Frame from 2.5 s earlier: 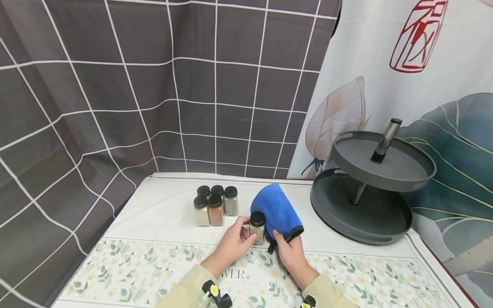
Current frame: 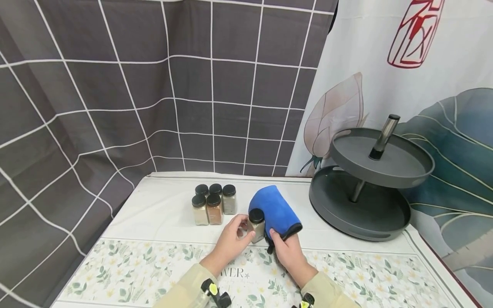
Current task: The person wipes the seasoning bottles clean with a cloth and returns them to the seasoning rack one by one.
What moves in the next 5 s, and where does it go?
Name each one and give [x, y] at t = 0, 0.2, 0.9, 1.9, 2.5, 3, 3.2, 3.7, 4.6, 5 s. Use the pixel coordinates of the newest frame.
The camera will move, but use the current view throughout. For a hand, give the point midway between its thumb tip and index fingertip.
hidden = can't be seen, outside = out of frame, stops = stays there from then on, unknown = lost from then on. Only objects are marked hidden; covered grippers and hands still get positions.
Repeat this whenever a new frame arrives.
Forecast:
black-capped jar of beige seasoning: [257, 225] [257, 225] [256, 225] [254, 224] [255, 225] [255, 224] [255, 225] [254, 225] [253, 224] [248, 217]
left hand: [256, 227] [256, 227] [256, 229] [255, 225] [258, 228] [258, 229] [254, 224] [256, 226] [257, 231] [253, 215]

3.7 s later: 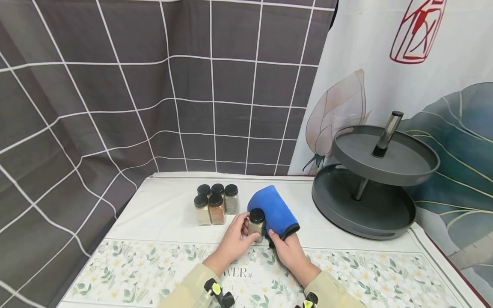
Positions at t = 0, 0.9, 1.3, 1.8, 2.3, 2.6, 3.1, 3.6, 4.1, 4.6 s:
blue cloth with black trim: [275, 212] [272, 213] [278, 207] [271, 185] [269, 188] [274, 183] [279, 184] [284, 180] [276, 175] [270, 175]
black-capped jar of beige seasoning: [257, 224] [256, 224] [250, 217] [232, 180] [231, 180] [236, 183] [239, 183] [232, 173] [247, 188] [247, 186]
left hand: [258, 225] [260, 231] [255, 215] [238, 176] [239, 176] [244, 178] [247, 180] [238, 173] [257, 188] [257, 187]
right hand: [279, 224] [278, 227] [284, 216] [283, 181] [270, 186] [274, 181] [278, 178] [300, 170] [281, 183] [275, 183]

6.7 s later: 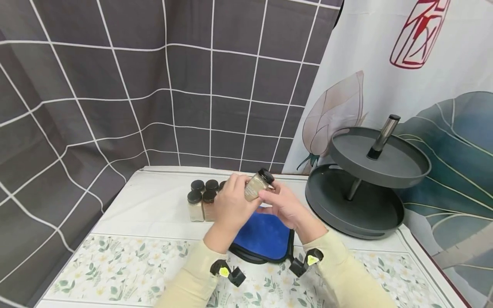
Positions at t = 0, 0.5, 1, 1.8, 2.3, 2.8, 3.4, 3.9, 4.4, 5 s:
blue cloth with black trim: [263, 236] [263, 236] [263, 236] [263, 236] [263, 236] [263, 236] [262, 228] [296, 207] [311, 200] [267, 219]
black-capped jar of beige seasoning: [258, 185] [316, 187] [354, 204] [357, 214] [377, 217] stops
black-capped jar of orange-brown seasoning: [209, 206] [209, 206] [209, 206] [209, 206] [213, 205] [215, 205] [230, 214] [254, 213] [256, 212] [246, 207]
left hand: [260, 187] [249, 195] [217, 193] [215, 195] [213, 197] [216, 197] [232, 204] [255, 205] [255, 210] [250, 208]
right hand: [262, 183] [312, 191] [360, 208] [364, 214] [390, 216] [385, 213] [259, 239] [305, 208] [318, 199] [270, 222]

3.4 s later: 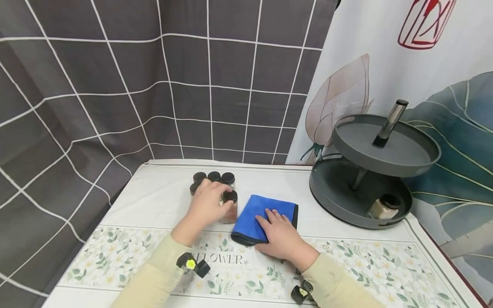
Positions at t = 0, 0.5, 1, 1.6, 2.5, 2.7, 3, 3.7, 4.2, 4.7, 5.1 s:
blue cloth with black trim: [264, 220] [298, 199] [314, 191] [269, 211] [268, 210] [271, 209] [267, 211] [272, 210] [273, 213] [271, 208] [270, 210]
black-capped jar of orange-brown seasoning: [229, 207] [253, 205] [257, 205] [245, 199] [247, 201] [254, 205] [247, 200] [251, 201] stops
left hand: [233, 196] [256, 197] [257, 202] [252, 200] [254, 201] [256, 203] [253, 202] [257, 204] [257, 205] [256, 204] [257, 210]
right hand: [261, 231] [308, 199] [321, 190] [273, 214] [268, 213] [269, 211] [267, 212] [273, 214] [273, 213] [273, 213] [268, 217]

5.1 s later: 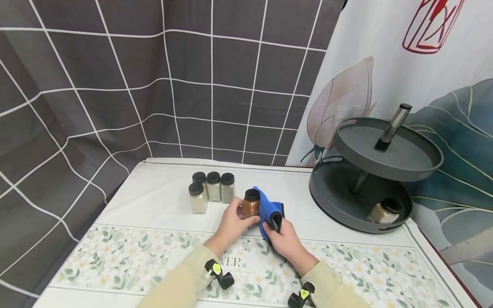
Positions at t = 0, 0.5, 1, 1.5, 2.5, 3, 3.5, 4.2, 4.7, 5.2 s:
black-capped jar of orange-brown seasoning: [251, 205] [248, 215] [244, 211] [244, 211] [246, 212] [249, 214] [249, 215] [250, 213] stops

